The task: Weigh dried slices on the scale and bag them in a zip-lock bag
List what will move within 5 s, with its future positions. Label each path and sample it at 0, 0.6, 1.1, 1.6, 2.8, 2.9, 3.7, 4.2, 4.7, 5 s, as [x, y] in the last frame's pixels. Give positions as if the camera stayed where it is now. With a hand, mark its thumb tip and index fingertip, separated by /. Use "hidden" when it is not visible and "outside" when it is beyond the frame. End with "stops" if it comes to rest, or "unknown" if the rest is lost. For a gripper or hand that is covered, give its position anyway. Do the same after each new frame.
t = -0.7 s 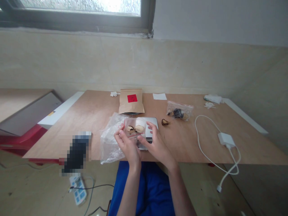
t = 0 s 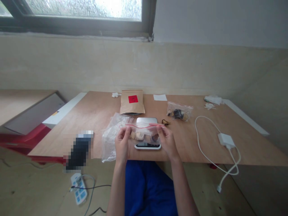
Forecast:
clear zip-lock bag of pale dried slices: [144, 134] [147, 137] [147, 137] [146, 136] [148, 135] [148, 135] [150, 137] stops
left hand: [129, 127]/[132, 130] [130, 129]/[133, 131] [130, 128]/[132, 132] [129, 129]/[132, 132] [137, 129]/[137, 130] [137, 129]/[138, 132] [141, 132]/[141, 132] [142, 131]/[141, 131] [144, 131]/[145, 132] [144, 132]/[143, 132]
right hand: [157, 126]/[150, 126] [164, 127]/[160, 127] [166, 126]/[161, 128] [164, 125]/[159, 129] [161, 126]/[157, 129] [160, 127]/[157, 129] [161, 128]/[159, 129] [157, 129]/[158, 130] [157, 130]/[157, 129] [154, 133]/[153, 132]

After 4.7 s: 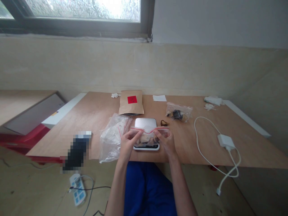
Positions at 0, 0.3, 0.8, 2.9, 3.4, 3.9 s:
clear zip-lock bag of pale dried slices: [147, 139] [146, 139] [146, 140] [163, 130] [178, 117] [179, 119]
left hand: [142, 131]/[142, 132] [142, 133]/[141, 133] [140, 133]/[140, 133] [123, 126]/[134, 130] [124, 121]/[124, 117] [127, 113]/[129, 108]
right hand: [155, 130]/[155, 130] [152, 134]/[151, 133] [152, 134]/[153, 138] [183, 119]/[174, 125] [193, 106]/[191, 109] [175, 116]/[177, 111]

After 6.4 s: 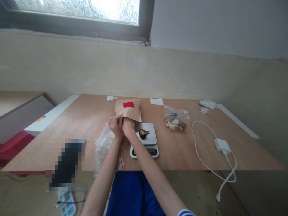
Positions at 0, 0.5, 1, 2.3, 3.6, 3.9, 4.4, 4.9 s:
pale dried slice with dark edge: hidden hidden hidden [154, 124] [143, 147] [140, 138] [139, 139] [139, 133]
right hand: [124, 117]/[121, 116] [124, 119]/[120, 117] [127, 124]/[124, 119] [152, 124]/[152, 121] [142, 150]/[139, 145] [140, 141]/[137, 134] [141, 146]/[137, 141] [141, 139]/[138, 135]

